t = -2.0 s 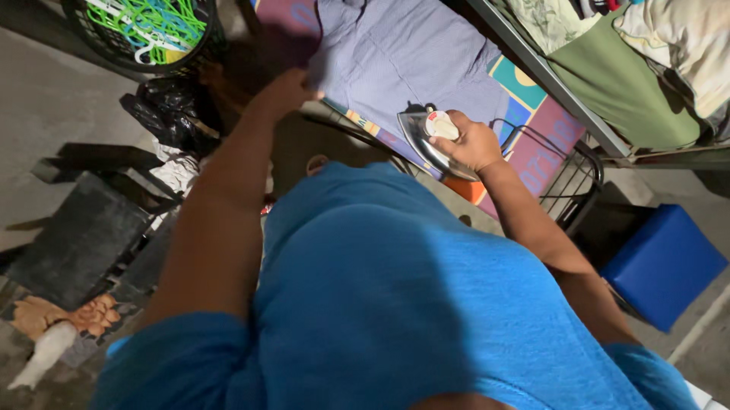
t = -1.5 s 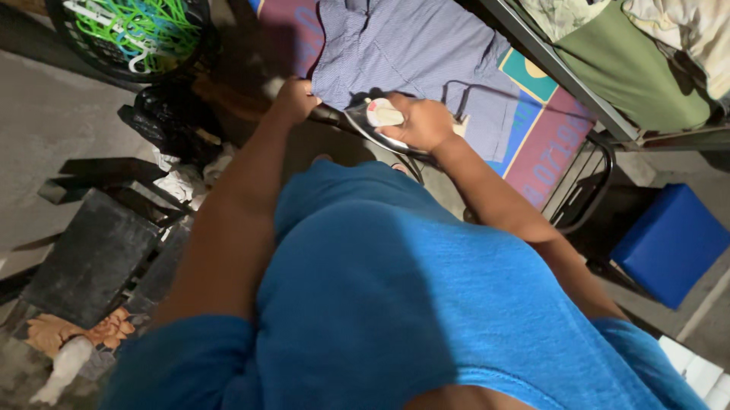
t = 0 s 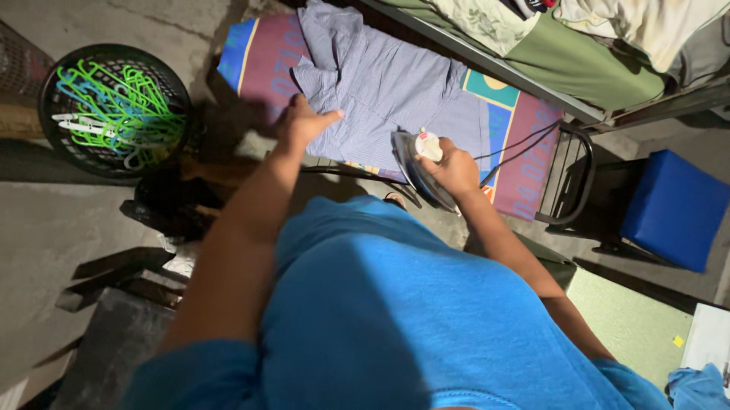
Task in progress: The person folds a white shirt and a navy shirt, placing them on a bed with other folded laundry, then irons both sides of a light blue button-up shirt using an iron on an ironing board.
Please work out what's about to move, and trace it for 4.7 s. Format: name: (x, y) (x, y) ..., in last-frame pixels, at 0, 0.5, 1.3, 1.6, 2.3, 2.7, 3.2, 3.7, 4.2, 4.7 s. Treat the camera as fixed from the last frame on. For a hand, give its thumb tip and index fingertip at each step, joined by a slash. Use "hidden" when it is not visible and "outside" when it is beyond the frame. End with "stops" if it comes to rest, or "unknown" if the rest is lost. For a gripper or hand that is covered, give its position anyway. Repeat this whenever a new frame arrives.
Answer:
white and steel clothes iron: (427, 169) (390, 147) (442, 144) (411, 126) (484, 150) (482, 130) (464, 168) (401, 156) (436, 149) (468, 141)
left hand: (341, 112)/(305, 99) (319, 111)/(320, 104) (311, 113)/(301, 106) (347, 118)/(342, 96) (371, 168)/(378, 153) (371, 168)/(378, 153) (369, 166)/(375, 154) (329, 139)/(330, 138) (302, 112)/(292, 119) (310, 103)/(306, 100)
right hand: (418, 158)/(435, 144) (376, 137)/(396, 123) (434, 129)/(454, 122) (395, 122)/(416, 111) (479, 128)/(499, 134) (475, 103)/(497, 111) (452, 168)/(465, 149) (384, 161)/(393, 137) (417, 146)/(436, 130) (463, 113)/(484, 121)

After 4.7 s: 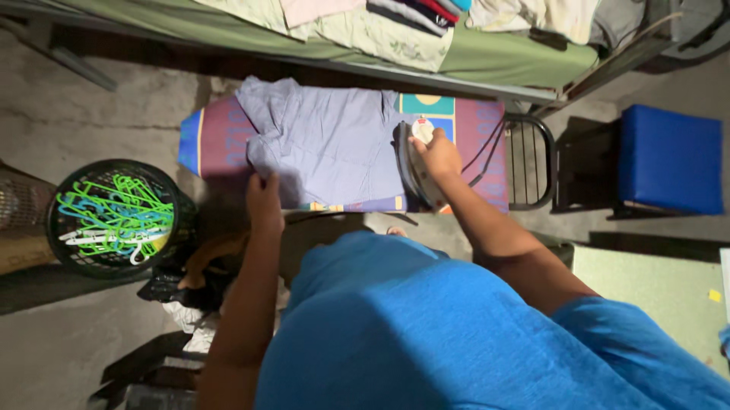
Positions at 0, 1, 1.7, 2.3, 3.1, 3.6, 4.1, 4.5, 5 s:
white and steel clothes iron: (423, 163) (524, 174) (522, 171) (541, 193) stops
light blue button-up shirt: (328, 142) (395, 141) (400, 148) (386, 158) (344, 164) (345, 127) (375, 45) (355, 158) (375, 170)
left hand: (275, 174)/(272, 172) (375, 158)/(376, 159) (417, 199)/(421, 183) (409, 197)/(404, 204) (367, 248)/(366, 245) (258, 140)/(266, 144) (266, 3)/outside (293, 229)/(289, 226) (369, 188)/(368, 181)
right hand: (411, 140)/(433, 140) (526, 145)/(545, 155) (526, 143)/(546, 147) (480, 102)/(488, 94) (344, 112)/(343, 101) outside (618, 16)/(599, 13) (455, 201)/(459, 205) (455, 192)/(463, 191)

